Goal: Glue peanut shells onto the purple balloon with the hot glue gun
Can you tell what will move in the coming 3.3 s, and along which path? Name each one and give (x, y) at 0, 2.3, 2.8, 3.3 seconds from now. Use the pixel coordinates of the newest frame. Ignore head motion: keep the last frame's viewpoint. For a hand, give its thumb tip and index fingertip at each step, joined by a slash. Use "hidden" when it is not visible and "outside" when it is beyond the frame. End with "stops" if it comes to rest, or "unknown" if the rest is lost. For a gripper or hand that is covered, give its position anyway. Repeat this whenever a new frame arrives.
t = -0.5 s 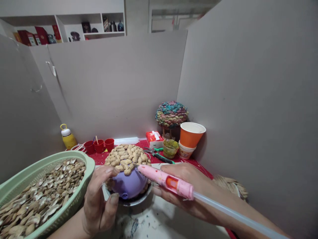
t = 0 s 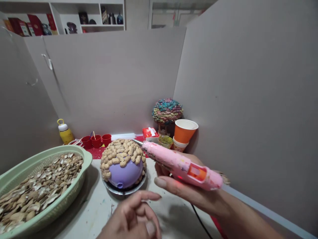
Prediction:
pink hot glue gun: (181, 166) (164, 200) (168, 192) hidden
right hand: (155, 179)/(157, 176) (143, 187)/(152, 196) (138, 196)/(148, 194) unknown

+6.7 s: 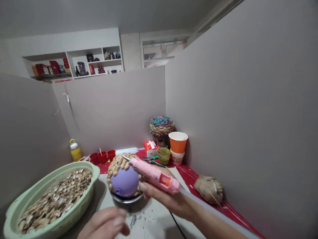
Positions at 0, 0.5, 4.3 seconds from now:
pink hot glue gun: (155, 176) (135, 218) (154, 169)
right hand: (139, 185)/(134, 179) (125, 222)/(137, 233) (140, 175)/(140, 162)

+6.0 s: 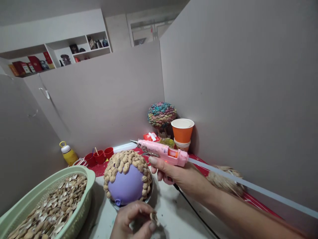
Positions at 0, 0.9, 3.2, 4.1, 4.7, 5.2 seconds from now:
pink hot glue gun: (164, 153) (161, 179) (157, 186) (158, 187) stops
peanut shell half: (155, 218) (122, 183) (125, 186) (124, 185) (122, 185) (120, 184)
left hand: (155, 226)/(156, 223) (120, 183)/(120, 175) (123, 187)/(122, 182) (122, 186)/(120, 181) (120, 186)/(118, 181) (119, 185)/(116, 180)
right hand: (149, 157)/(152, 168) (147, 192)/(161, 188) (142, 196)/(160, 191) (143, 195)/(161, 191) (145, 197)/(162, 193) (144, 197)/(162, 194)

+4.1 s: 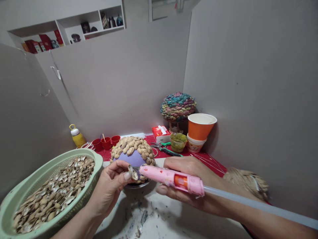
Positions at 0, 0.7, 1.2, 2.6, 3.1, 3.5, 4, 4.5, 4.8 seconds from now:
peanut shell half: (134, 173) (132, 172) (130, 171) (127, 167) (129, 168) (130, 169) (131, 171) (132, 173) (133, 173)
left hand: (132, 174)/(129, 168) (130, 174)/(128, 168) (129, 172)/(126, 167) (126, 168)/(122, 163) (128, 170)/(124, 165) (129, 170)/(125, 165) (130, 172)/(127, 167) (131, 174)/(128, 169) (132, 176)/(129, 170)

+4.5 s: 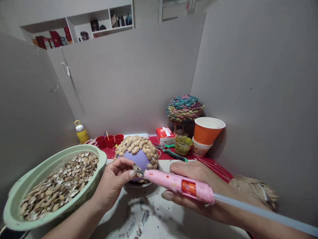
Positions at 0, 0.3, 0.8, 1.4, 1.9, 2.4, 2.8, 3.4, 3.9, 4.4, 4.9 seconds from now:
pink hot glue gun: (178, 185) (179, 185) (179, 185) (180, 185) (179, 183) (180, 183) (180, 185) (179, 186) (188, 175) (174, 146) (171, 146)
peanut shell half: (138, 171) (138, 171) (139, 173) (141, 176) (141, 175) (138, 172) (140, 174) (138, 171) (124, 158) (133, 160) hidden
left hand: (137, 172)/(133, 167) (138, 173)/(134, 168) (139, 175)/(135, 170) (139, 177)/(137, 172) (139, 177)/(136, 171) (136, 175)/(133, 168) (139, 175)/(135, 170) (137, 173)/(133, 168) (121, 161)/(118, 155) (130, 168)/(131, 159) (141, 155)/(144, 155)
right hand: (160, 191)/(180, 189) (162, 192)/(183, 191) (161, 191)/(182, 190) (162, 189)/(182, 190) (161, 187)/(182, 188) (162, 186)/(182, 188) (161, 190)/(181, 190) (160, 192)/(182, 192) (166, 178)/(178, 182) (162, 151)/(154, 148) (164, 151)/(161, 150)

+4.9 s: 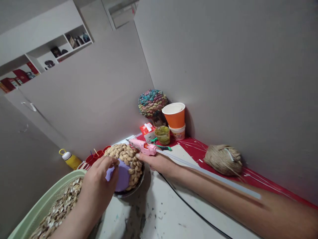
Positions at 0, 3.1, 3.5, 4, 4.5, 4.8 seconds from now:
left hand: (115, 168)/(118, 167) (112, 173)/(102, 157) (110, 172)/(102, 157) (112, 171)/(105, 157) stops
right hand: (138, 155)/(136, 155) (134, 156)/(139, 160) (134, 159)/(135, 159) (133, 161)/(133, 157) (133, 161)/(136, 162) (133, 162)/(137, 163)

